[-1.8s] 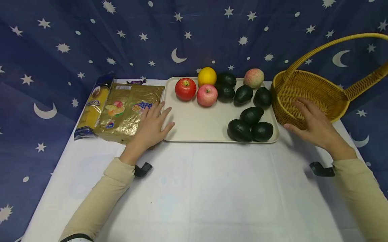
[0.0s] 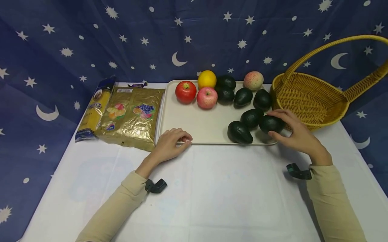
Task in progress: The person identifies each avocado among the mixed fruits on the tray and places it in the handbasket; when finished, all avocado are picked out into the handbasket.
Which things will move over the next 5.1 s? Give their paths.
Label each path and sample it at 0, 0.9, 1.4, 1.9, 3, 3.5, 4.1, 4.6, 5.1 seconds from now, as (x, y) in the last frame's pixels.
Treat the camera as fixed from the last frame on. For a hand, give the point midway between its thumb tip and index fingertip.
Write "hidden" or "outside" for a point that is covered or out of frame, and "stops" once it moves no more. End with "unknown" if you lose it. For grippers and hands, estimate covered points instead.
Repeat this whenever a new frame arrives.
dark green avocado: (272, 124) (297, 103) (294, 108) (293, 110) hidden (291, 113) stops
dark green avocado: (240, 132) (240, 132) (240, 132) (240, 132) (240, 132) (240, 132) (237, 132) (238, 130) (250, 118)
right hand: (268, 125) (296, 99) (294, 104) (292, 106) (273, 103) (240, 125) (232, 131) (232, 129) (245, 117)

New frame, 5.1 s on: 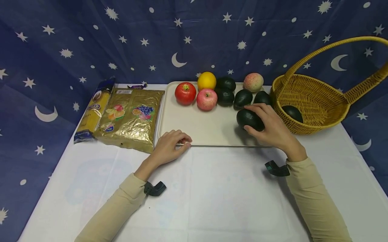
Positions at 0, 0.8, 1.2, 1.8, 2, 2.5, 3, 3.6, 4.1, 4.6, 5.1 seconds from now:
dark green avocado: (250, 120) (281, 106) (289, 104) (308, 104) (312, 105) (313, 109) (311, 112) (309, 114) (309, 114) (313, 115) (313, 115)
right hand: (245, 118) (277, 103) (289, 100) (309, 98) (314, 98) (317, 102) (314, 106) (310, 108) (309, 107) (298, 103) (281, 104)

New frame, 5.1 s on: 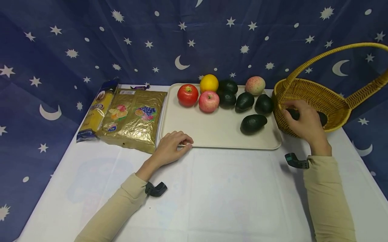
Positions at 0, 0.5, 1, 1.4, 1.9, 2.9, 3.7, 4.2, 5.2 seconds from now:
dark green avocado: (253, 124) (253, 124) (253, 124) (254, 125) (258, 122) (271, 111) (283, 110) (296, 107) (295, 99)
right hand: (283, 108) (261, 117) (249, 126) (250, 126) (254, 123) (270, 113) (281, 110) (294, 105) (293, 95)

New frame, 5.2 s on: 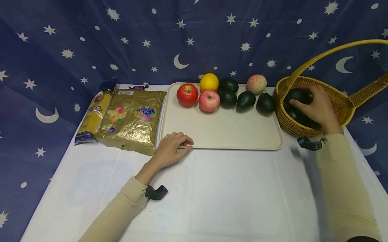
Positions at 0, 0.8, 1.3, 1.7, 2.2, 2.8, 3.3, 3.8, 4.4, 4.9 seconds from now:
dark green avocado: (298, 98) (293, 101) stops
right hand: (296, 93) (293, 95) (295, 95) (296, 96) (288, 101) (263, 106) (260, 105) (259, 107) (260, 104) (267, 100)

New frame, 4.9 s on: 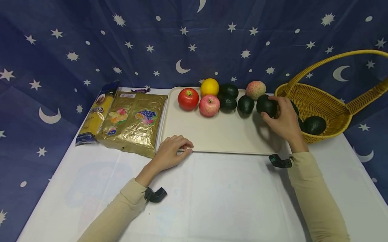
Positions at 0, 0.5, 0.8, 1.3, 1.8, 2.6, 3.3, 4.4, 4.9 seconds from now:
dark green avocado: (267, 106) (276, 104) (282, 103) (295, 102) (305, 102) (310, 105) (309, 108) (306, 107) (305, 108)
right hand: (266, 106) (277, 104) (283, 104) (299, 102) (310, 102) (314, 104) (311, 105) (307, 103) (305, 105)

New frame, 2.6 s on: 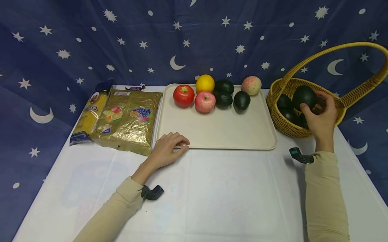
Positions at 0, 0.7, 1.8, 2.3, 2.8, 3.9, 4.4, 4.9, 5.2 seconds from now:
right hand: (308, 98) (306, 100) (302, 98) (300, 100) (301, 98) (301, 100) (288, 103) (272, 106) (262, 106)

